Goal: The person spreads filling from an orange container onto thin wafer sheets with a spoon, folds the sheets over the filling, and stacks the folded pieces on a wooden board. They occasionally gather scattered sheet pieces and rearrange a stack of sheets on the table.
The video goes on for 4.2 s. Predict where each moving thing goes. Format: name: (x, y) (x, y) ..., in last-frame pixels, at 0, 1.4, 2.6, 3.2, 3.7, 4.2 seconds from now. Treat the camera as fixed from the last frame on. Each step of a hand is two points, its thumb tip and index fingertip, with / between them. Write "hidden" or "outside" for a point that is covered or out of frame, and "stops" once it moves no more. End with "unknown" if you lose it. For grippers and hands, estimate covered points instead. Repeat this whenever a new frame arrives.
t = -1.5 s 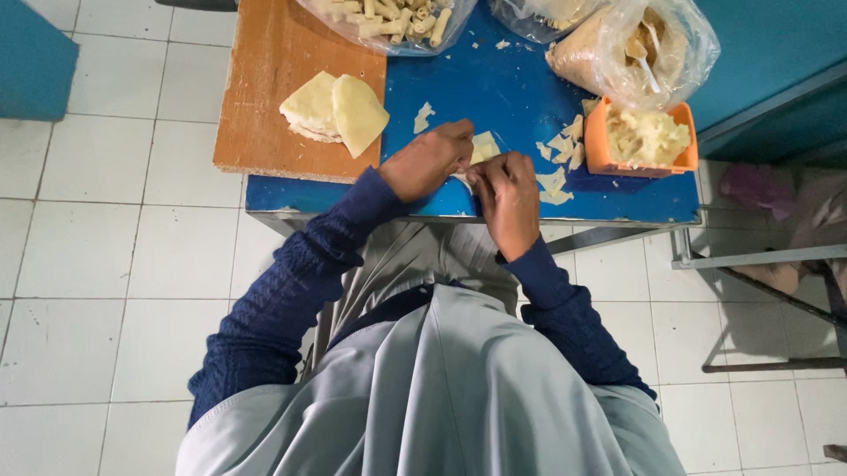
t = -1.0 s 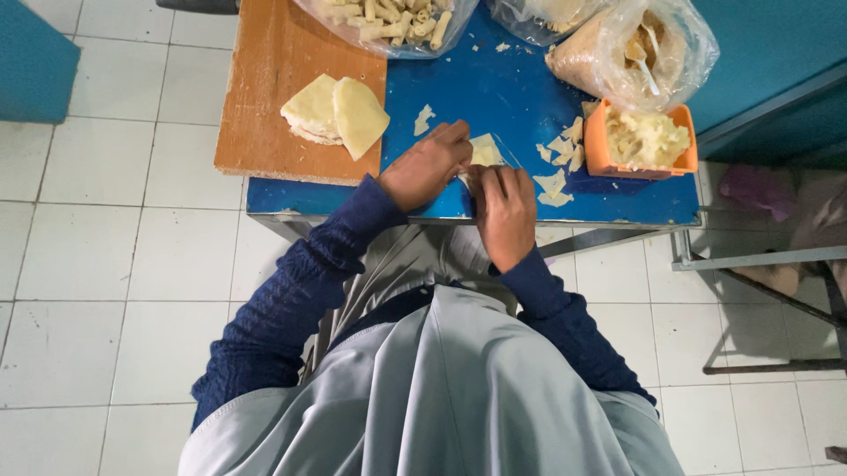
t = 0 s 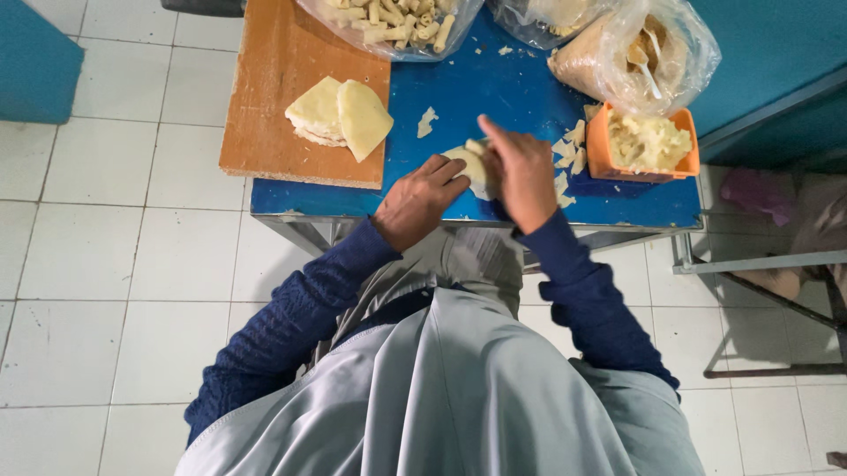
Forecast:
white plastic spoon: (648, 75) (651, 77) (619, 121) (517, 186) (521, 187) (672, 95)
left hand: (445, 197)/(462, 185) (463, 176)/(466, 153) (445, 190)/(448, 155) (444, 190)/(478, 168) (441, 184)/(461, 166) (448, 190)/(456, 161)
right hand: (492, 154)/(486, 119) (668, 86)/(662, 82) (649, 144)/(641, 135) (545, 190)/(541, 185) (550, 190)/(546, 184) (707, 129)/(697, 116)

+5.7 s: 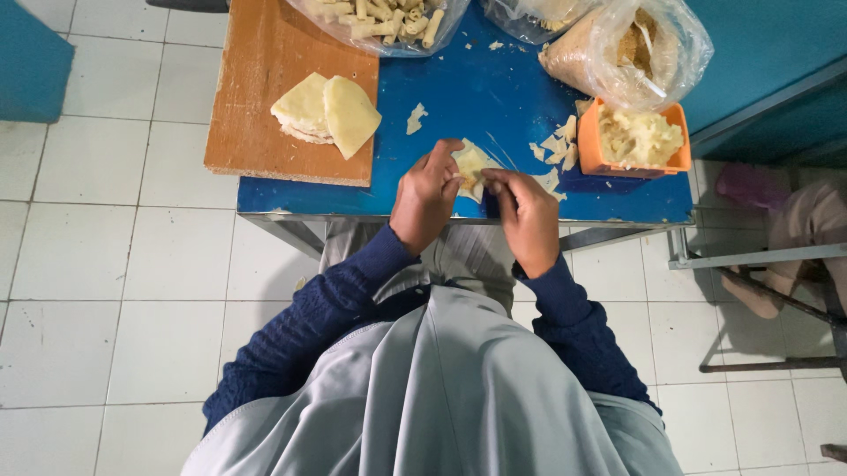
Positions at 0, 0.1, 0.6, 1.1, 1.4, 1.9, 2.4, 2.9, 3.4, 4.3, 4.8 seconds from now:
thin pale wafer sheet: (472, 167) (473, 167) (472, 162) (472, 162) (473, 160) (472, 158) (468, 155) (464, 145) hidden hidden hidden
torn wafer scrap: (547, 181) (547, 181) (547, 181) (547, 181) (547, 181) (547, 181) (547, 181) (547, 181) (547, 181) (461, 168) (464, 167)
left hand: (457, 181)/(458, 146) (463, 184)/(462, 148) (462, 179)/(463, 173) (462, 181)/(459, 175) (466, 177)/(461, 170) (457, 161)/(459, 155) (451, 208)/(462, 190) (468, 217)/(476, 183) (463, 204)/(475, 184) (444, 170)/(439, 163) (460, 183)/(456, 155)
right hand: (495, 182)/(490, 171) (489, 193)/(485, 176) (488, 174)/(489, 170) (475, 183)/(475, 173) (473, 180)/(479, 174) (477, 175)/(478, 167) (491, 169)/(479, 137) (487, 159)/(466, 127) outside (479, 173)/(482, 165) (480, 179)/(483, 160)

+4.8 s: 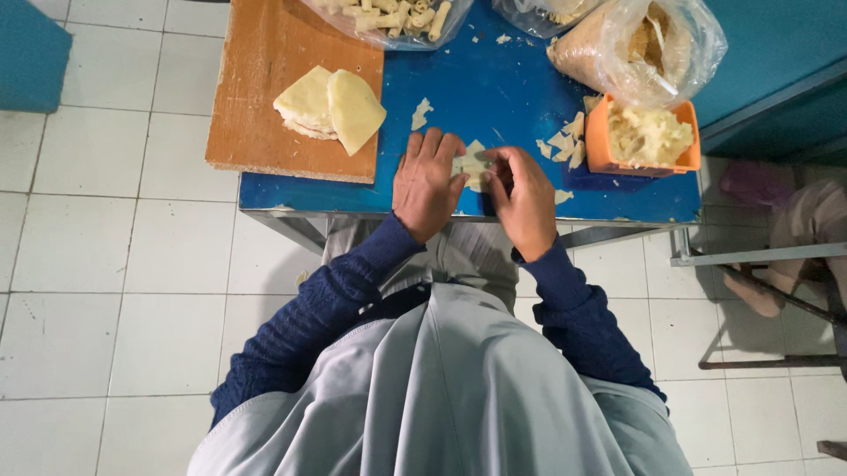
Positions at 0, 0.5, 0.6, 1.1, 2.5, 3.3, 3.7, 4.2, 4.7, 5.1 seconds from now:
white plastic spoon: (658, 77) (658, 77) (656, 77) (661, 54) (663, 82) (581, 134) (527, 169) (509, 165) (510, 176) (499, 186)
left hand: (464, 179)/(460, 152) (465, 178)/(470, 166) (464, 175)/(469, 165) (452, 181)/(441, 163) (450, 175)/(448, 160) (441, 171)/(441, 154) (437, 179)/(436, 161) (452, 179)/(443, 154) (452, 176)/(447, 150) (444, 173)/(446, 151)
right hand: (485, 175)/(488, 156) (615, 106)/(611, 94) (680, 83)/(674, 74) (686, 74)/(681, 73) (686, 106)/(690, 113) (612, 161)/(616, 165) (555, 191)/(561, 190) (548, 191)/(539, 178) (545, 200)/(541, 193) (537, 210)/(530, 206)

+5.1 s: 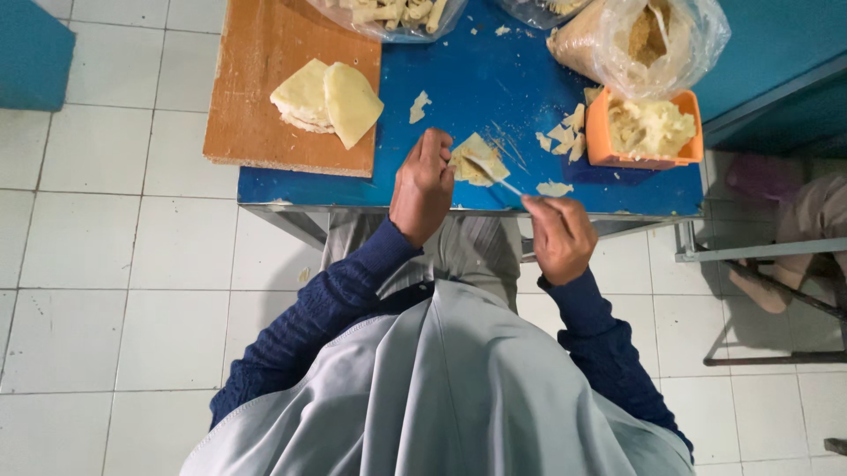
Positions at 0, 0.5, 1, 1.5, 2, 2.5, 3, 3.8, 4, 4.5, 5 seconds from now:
white plastic spoon: (499, 180) (671, 58) (665, 63) stops
left hand: (443, 168)/(445, 145) (453, 165)/(457, 141) (446, 167)/(449, 139) (448, 166)/(452, 139) (461, 165)/(464, 138) (470, 177)/(468, 163) (458, 155)/(465, 154) (467, 147)/(467, 144) (461, 164)/(455, 151) (461, 150)/(461, 151) (470, 163)/(465, 153)
right hand: (538, 205)/(530, 200) (702, 86)/(697, 72) (536, 166)/(539, 156) (508, 178)/(517, 169) (505, 174)/(502, 162) (494, 161)/(494, 158) (490, 167)/(478, 154) (477, 166)/(483, 159) (477, 164)/(482, 158) (478, 165)/(479, 156) (475, 154)/(480, 150)

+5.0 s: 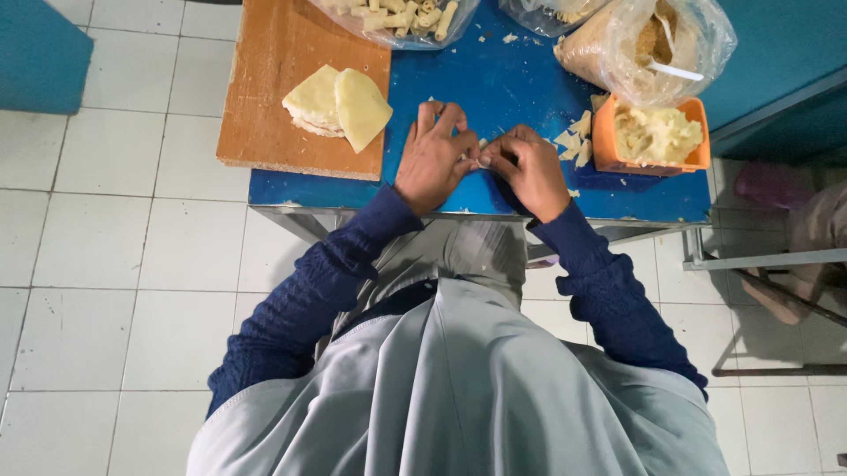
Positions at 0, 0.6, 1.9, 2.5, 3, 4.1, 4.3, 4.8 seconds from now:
thin pale wafer sheet: (479, 157) (483, 158) (522, 130) (501, 128) (504, 97) hidden hidden hidden
small stack of wafer sheets: (361, 108) (361, 108) (361, 108) (361, 108) (361, 108) (560, 125) (444, 165) (471, 112)
left hand: (476, 168)/(471, 158) (474, 160)/(473, 152) (501, 128)/(502, 100) (486, 117)/(490, 110) (482, 144)/(480, 137) (419, 121)/(417, 104) (440, 29)/(442, 7) (437, 27)/(445, 4)
right hand: (481, 160)/(486, 155) (486, 163)/(493, 152) (535, 135)/(524, 124) (514, 160)/(525, 114) (513, 79)/(505, 66) (551, 119)/(551, 100) (477, 151)/(471, 131) (495, 96)/(483, 73)

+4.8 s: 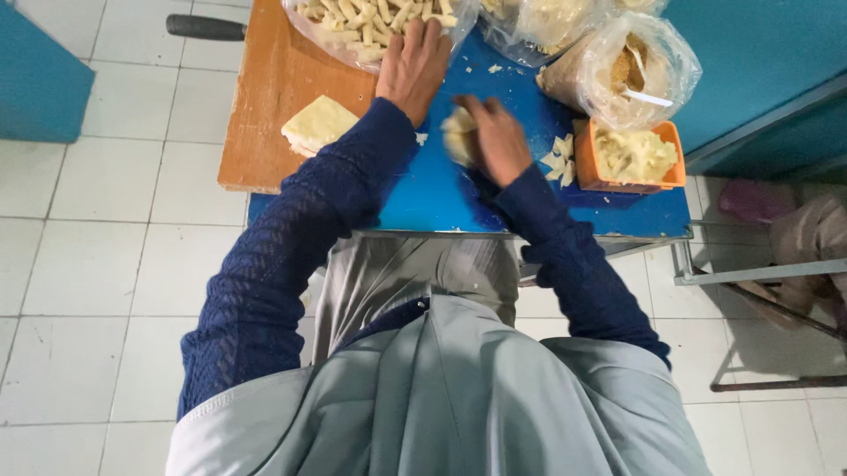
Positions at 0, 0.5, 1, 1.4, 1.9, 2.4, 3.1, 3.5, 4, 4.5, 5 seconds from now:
small stack of wafer sheets: (461, 136) (522, 166) (564, 137) (601, 186) (598, 193) (471, 168) (444, 184) (445, 180) (443, 179) (445, 182) (437, 183)
thin pale wafer sheet: hidden hidden hidden hidden hidden hidden hidden (508, 138) (478, 127) stops
left hand: (428, 58)/(434, 37) (422, 24)/(430, 6) (464, 163)/(436, 117) (541, 119)/(523, 71) (564, 187)/(560, 146) (464, 158)/(473, 158) (455, 191)/(447, 184) (433, 182)/(439, 183) (433, 183)/(439, 184) (445, 190)/(445, 190) (421, 179)/(421, 185)
right hand: (484, 120)/(472, 99) (523, 165)/(506, 138) (580, 141)/(563, 110) (623, 180)/(610, 152) (622, 191)/(626, 160) (495, 162)/(504, 134) (465, 192)/(463, 190) (528, 125)/(527, 121) (492, 150)/(479, 134) (461, 187)/(460, 180) (534, 112)/(533, 109)

